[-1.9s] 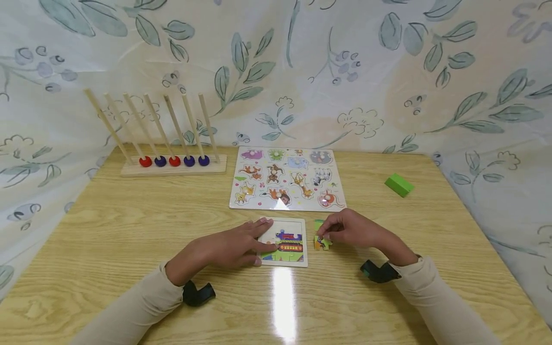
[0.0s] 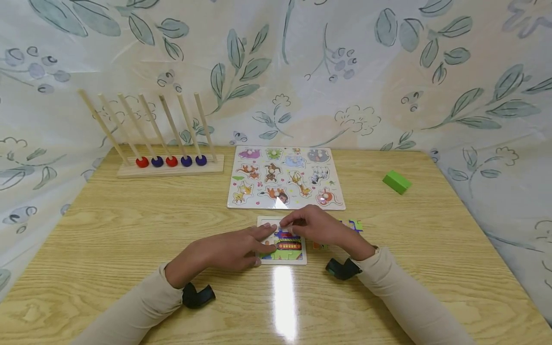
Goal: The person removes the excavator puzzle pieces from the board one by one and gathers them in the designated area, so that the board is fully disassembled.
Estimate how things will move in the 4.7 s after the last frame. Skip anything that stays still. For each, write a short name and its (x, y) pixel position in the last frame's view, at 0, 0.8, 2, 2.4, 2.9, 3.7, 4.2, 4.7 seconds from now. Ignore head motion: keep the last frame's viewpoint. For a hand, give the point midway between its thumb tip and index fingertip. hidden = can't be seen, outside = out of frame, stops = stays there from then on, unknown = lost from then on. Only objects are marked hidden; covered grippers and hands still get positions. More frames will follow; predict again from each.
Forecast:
blue, purple and red jigsaw piece: (282, 237) (282, 236) (281, 235) (286, 231) (298, 228) (320, 229) (333, 233) (338, 239)
right hand: (286, 229) (285, 228) (282, 232) (287, 226) (299, 224) (322, 225) (335, 228) (340, 233)

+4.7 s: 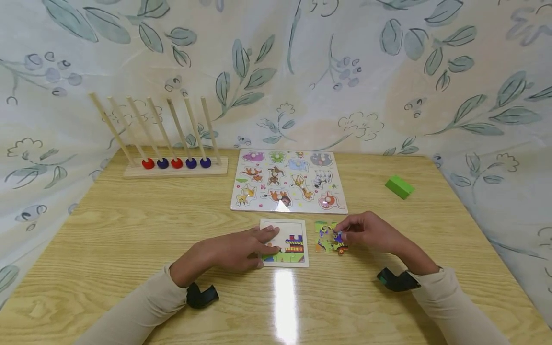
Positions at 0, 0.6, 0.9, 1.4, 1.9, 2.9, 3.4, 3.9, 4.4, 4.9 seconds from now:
right hand: (342, 236) (342, 239) (343, 237) (343, 233) (330, 231) (301, 232) (298, 233) (296, 233) (294, 234) (293, 237)

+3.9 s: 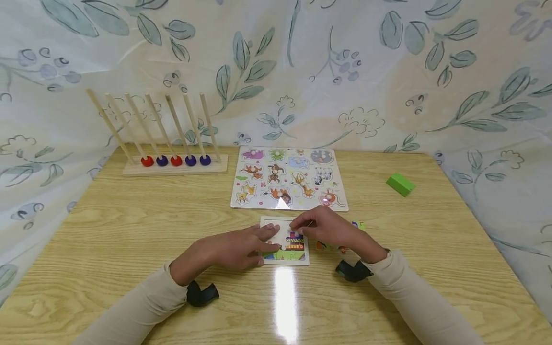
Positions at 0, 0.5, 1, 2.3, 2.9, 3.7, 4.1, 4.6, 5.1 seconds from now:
purple striped jigsaw piece: (296, 238) (296, 238) (295, 236) (316, 234) (333, 235) (354, 237) (357, 239) (360, 242) (361, 245)
right hand: (296, 231) (295, 233) (294, 236) (316, 231) (335, 231) (355, 234) (358, 237) (360, 240) (361, 234)

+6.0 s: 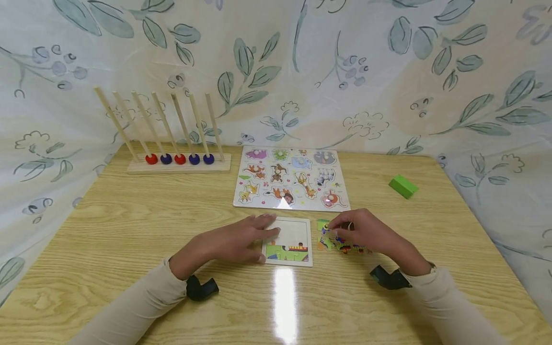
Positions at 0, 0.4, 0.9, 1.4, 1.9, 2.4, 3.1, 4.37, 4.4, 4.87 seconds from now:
green jigsaw piece with blue corner: (273, 252) (273, 252) (273, 252) (273, 252) (273, 252) (273, 252) (272, 251) (295, 247) (297, 246) (307, 249)
right hand: (334, 233) (312, 238) (296, 239) (284, 240) (277, 241) (275, 243) (273, 244) (298, 238) (299, 238) (310, 240)

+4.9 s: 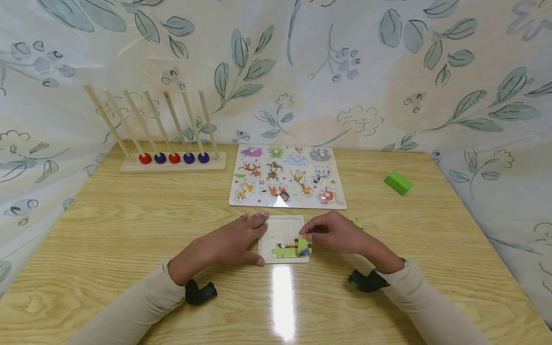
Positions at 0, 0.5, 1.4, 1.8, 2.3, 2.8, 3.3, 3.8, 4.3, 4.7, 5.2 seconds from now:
green jigsaw piece with blue corner: (304, 246) (312, 251) (323, 259) stops
right hand: (307, 237) (316, 244) (325, 253) (327, 251) (312, 246) (295, 245) (291, 245) (287, 248) stops

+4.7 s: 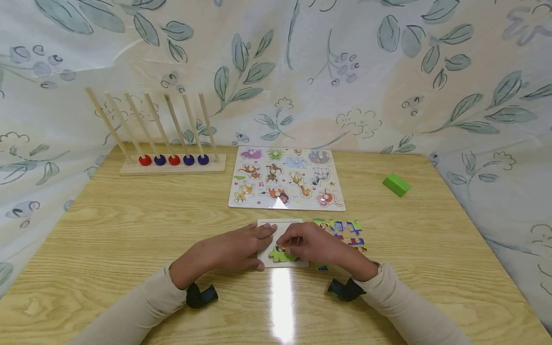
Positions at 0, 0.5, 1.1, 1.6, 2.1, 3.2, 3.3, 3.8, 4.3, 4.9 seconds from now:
lime green jigsaw piece: (279, 255) (280, 254) (285, 252) (297, 251) (316, 252) (342, 263) stops
right hand: (283, 249) (283, 250) (286, 247) (300, 247) (318, 247) (342, 258) (343, 258) (345, 255) (327, 249) (310, 245)

